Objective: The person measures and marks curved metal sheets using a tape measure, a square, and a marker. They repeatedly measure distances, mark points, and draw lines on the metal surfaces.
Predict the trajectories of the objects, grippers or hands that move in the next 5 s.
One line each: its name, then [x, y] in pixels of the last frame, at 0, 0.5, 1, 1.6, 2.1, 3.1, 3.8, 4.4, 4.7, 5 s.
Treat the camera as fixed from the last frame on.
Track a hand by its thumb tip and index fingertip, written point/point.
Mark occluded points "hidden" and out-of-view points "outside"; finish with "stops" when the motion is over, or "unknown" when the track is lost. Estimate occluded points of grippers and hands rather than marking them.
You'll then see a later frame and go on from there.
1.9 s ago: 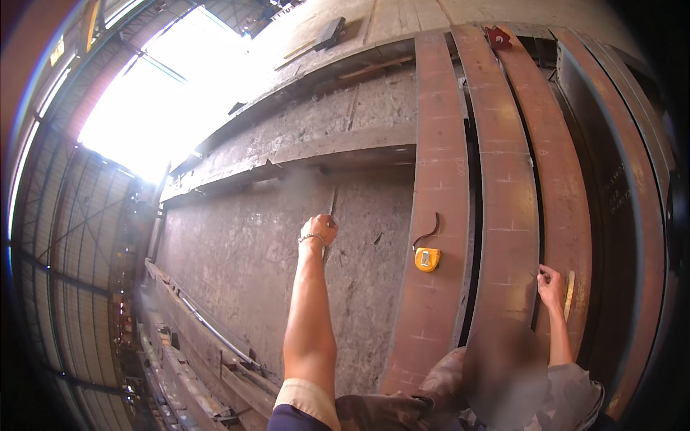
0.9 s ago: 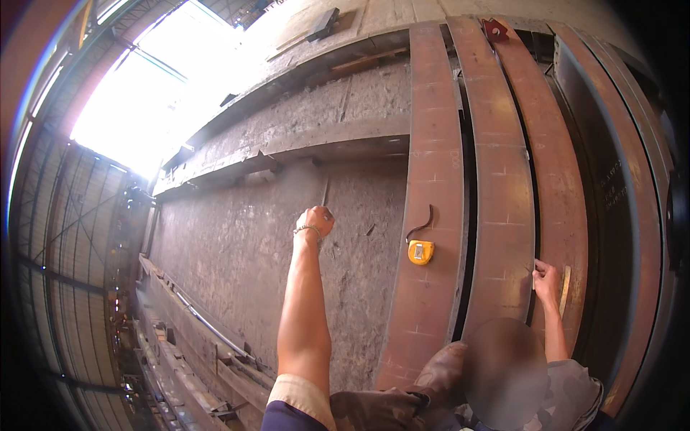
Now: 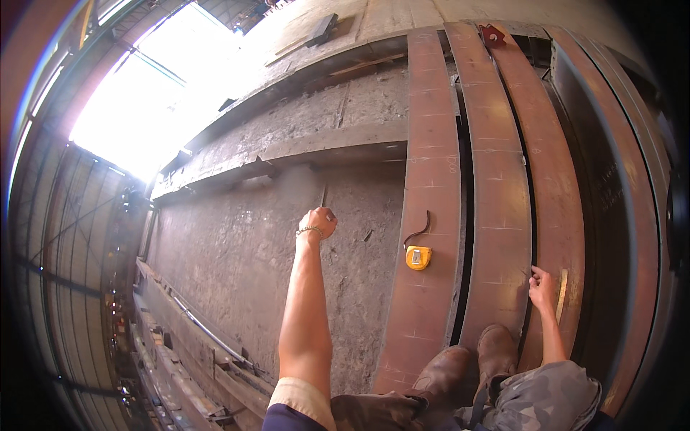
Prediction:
small white chalk piece: hidden hidden [562, 259] [575, 287] [573, 289] hidden hidden hidden hidden hidden
left hand: [334, 221]/[332, 219] [335, 221]/[332, 219] [321, 225]/[317, 222] [319, 218]/[315, 214] [324, 215]/[323, 217] [346, 219]/[343, 216] stops
right hand: [532, 275]/[532, 263] [532, 277]/[531, 263] [563, 265]/[565, 258] [574, 294]/[575, 286] [573, 296]/[573, 288] [583, 298]/[584, 289] [615, 317]/[620, 306] [621, 359]/[625, 357] [619, 362]/[626, 357] [616, 364]/[624, 359]

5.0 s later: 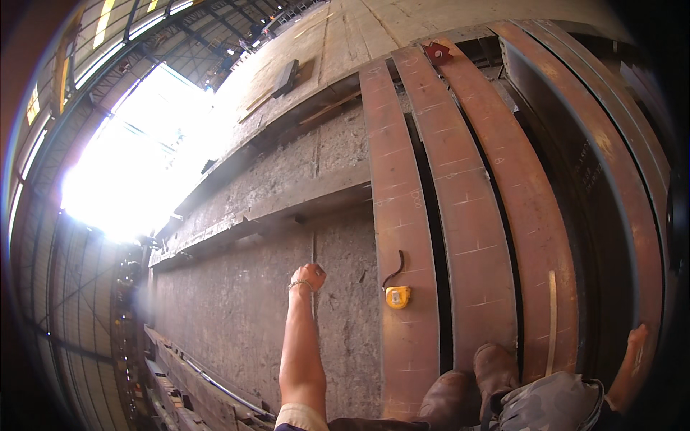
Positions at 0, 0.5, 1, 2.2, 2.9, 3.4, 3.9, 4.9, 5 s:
L-shaped metal square: [553, 312] [553, 312] [553, 312] [553, 312] [553, 312] [553, 312] [553, 312] [544, 330] [547, 325]
thin tan marking stick: hidden hidden hidden hidden hidden [518, 275] [574, 319] hidden hidden
small white chalk piece: hidden hidden hidden hidden hidden [520, 297] [573, 327] [544, 355] [543, 352]
left hand: [323, 274]/[321, 272] [327, 273]/[322, 271] [326, 275]/[320, 273] [307, 270]/[305, 269] [311, 270]/[309, 269] [311, 269]/[308, 270] [305, 253]/[303, 252] [407, 180]/[405, 174] [427, 178]/[424, 173]
right hand: [637, 331]/[644, 323] [637, 331]/[645, 321] [641, 322]/[648, 312] [507, 296]/[506, 273] [502, 295]/[500, 271] [520, 286]/[515, 280] [565, 323]/[567, 318] [535, 361]/[550, 349] [539, 354]/[552, 342]

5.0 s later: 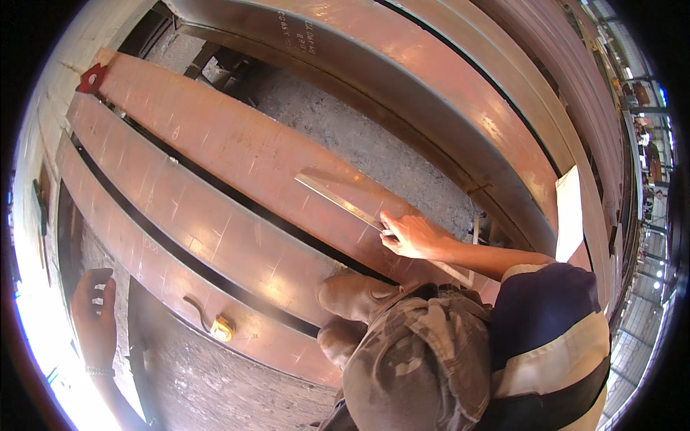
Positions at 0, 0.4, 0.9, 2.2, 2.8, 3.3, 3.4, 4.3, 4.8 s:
L-shaped metal square: [361, 215] [354, 185] [329, 163] [389, 86] [352, 90] [401, 125] [431, 119] [351, 188] [343, 156]
thin tan marking stick: hidden hidden hidden [343, 171] [164, 135] [174, 146] [179, 141] [242, 164] [251, 188]
small white chalk piece: [386, 234] [376, 191] hidden hidden hidden hidden hidden hidden [412, 188]
left hand: [108, 282]/[106, 274] [178, 233]/[176, 218] [295, 181]/[301, 158] [341, 176]/[338, 173] [175, 148]/[181, 150] [180, 157]/[186, 159] [186, 152]/[192, 154] [234, 179]/[229, 180] [243, 199]/[242, 192]
right hand: [384, 239]/[384, 218] [370, 199]/[361, 190] [360, 131]/[335, 126] [340, 102]/[342, 103] [299, 114]/[301, 122] [375, 127]/[376, 135] [397, 126]/[400, 132] [408, 234]/[388, 234] [405, 189]/[407, 186]

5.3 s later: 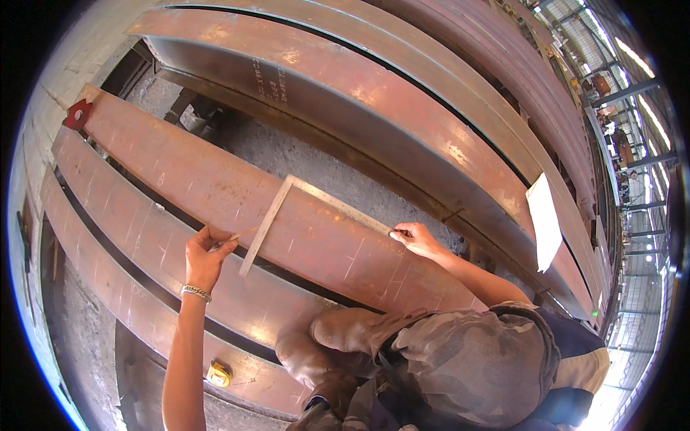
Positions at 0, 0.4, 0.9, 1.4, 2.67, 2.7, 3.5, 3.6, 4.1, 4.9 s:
L-shaped metal square: [336, 203] [341, 206] [360, 216] [364, 220] stops
thin tan marking stick: [231, 239] [240, 229] [237, 237] [235, 239] [270, 251] [270, 251] [279, 234] [280, 233] [299, 219] [305, 216]
small white chalk piece: [396, 234] [402, 238] [417, 246] [422, 247] stops
left hand: [234, 243]/[228, 237] [232, 238]/[228, 238] [229, 242]/[225, 241] [227, 244]/[225, 241] [267, 261]/[263, 252] [268, 260]/[264, 251] [271, 245]/[272, 236] [273, 243]/[273, 235] [295, 228]/[294, 221] [301, 226]/[301, 220]
right hand: [390, 235]/[392, 234] [397, 239]/[399, 236] [413, 248]/[414, 244] [417, 250]/[417, 245] stops

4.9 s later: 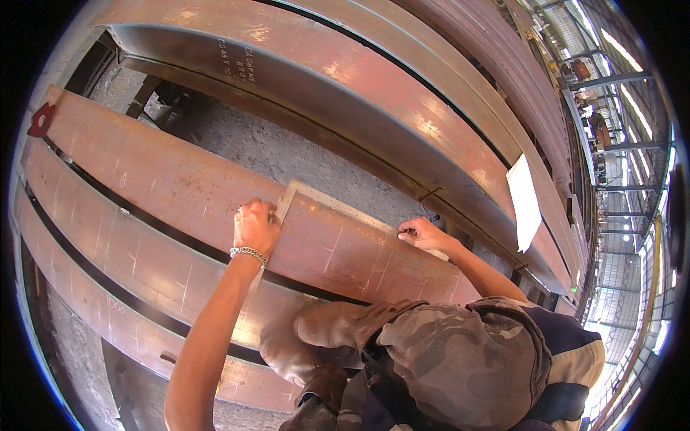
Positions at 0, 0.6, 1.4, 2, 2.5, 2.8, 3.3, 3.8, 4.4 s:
L-shaped metal square: [343, 208] [342, 209] [328, 197] [297, 177] [302, 175] stops
thin tan marking stick: [277, 207] [269, 220] [214, 228] [168, 212] [176, 210] [178, 205] [182, 203] [190, 200] [198, 195]
small white chalk piece: [403, 235] [403, 235] [391, 226] [362, 209] [369, 210] stops
left hand: [274, 218]/[273, 212] [264, 233]/[266, 227] [211, 239]/[208, 230] [166, 225]/[163, 215] [174, 224]/[173, 214] [176, 221]/[174, 211] [180, 218]/[178, 208] [185, 214]/[184, 204] [194, 208]/[193, 198]
right hand: [400, 237]/[400, 233] [400, 237]/[400, 233] [386, 226]/[386, 221] [358, 210]/[357, 204] [363, 211]/[363, 207] stops

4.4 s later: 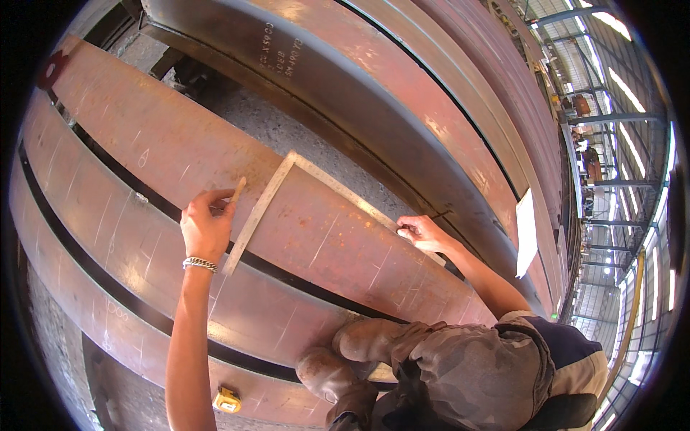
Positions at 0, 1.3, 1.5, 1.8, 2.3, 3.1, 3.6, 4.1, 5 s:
L-shaped metal square: [342, 190] [337, 187] [324, 175] [318, 167] [323, 164] [281, 148] [275, 149] [286, 150] [291, 154]
thin tan marking stick: [238, 192] [226, 227] [163, 205] [97, 250] [132, 328] [97, 294] [125, 175] [150, 175] [163, 158]
small white chalk piece: [402, 232] [399, 229] [389, 216] [384, 211] [385, 206] [352, 189] [350, 190] [355, 194] [359, 199]
left hand: [231, 206]/[231, 193] [217, 233]/[219, 224] [159, 215]/[156, 201] [96, 270]/[91, 254] [136, 340]/[129, 329] [100, 309]/[94, 296] [120, 193]/[118, 180] [148, 188]/[146, 179] [159, 172]/[157, 161]
right hand: [399, 231]/[399, 230] [393, 227]/[394, 226] [387, 215]/[386, 215] [378, 209]/[380, 211] [379, 204]/[383, 209] [345, 189]/[349, 192] [344, 189]/[348, 192] [346, 193]/[351, 193] [353, 198]/[363, 198]

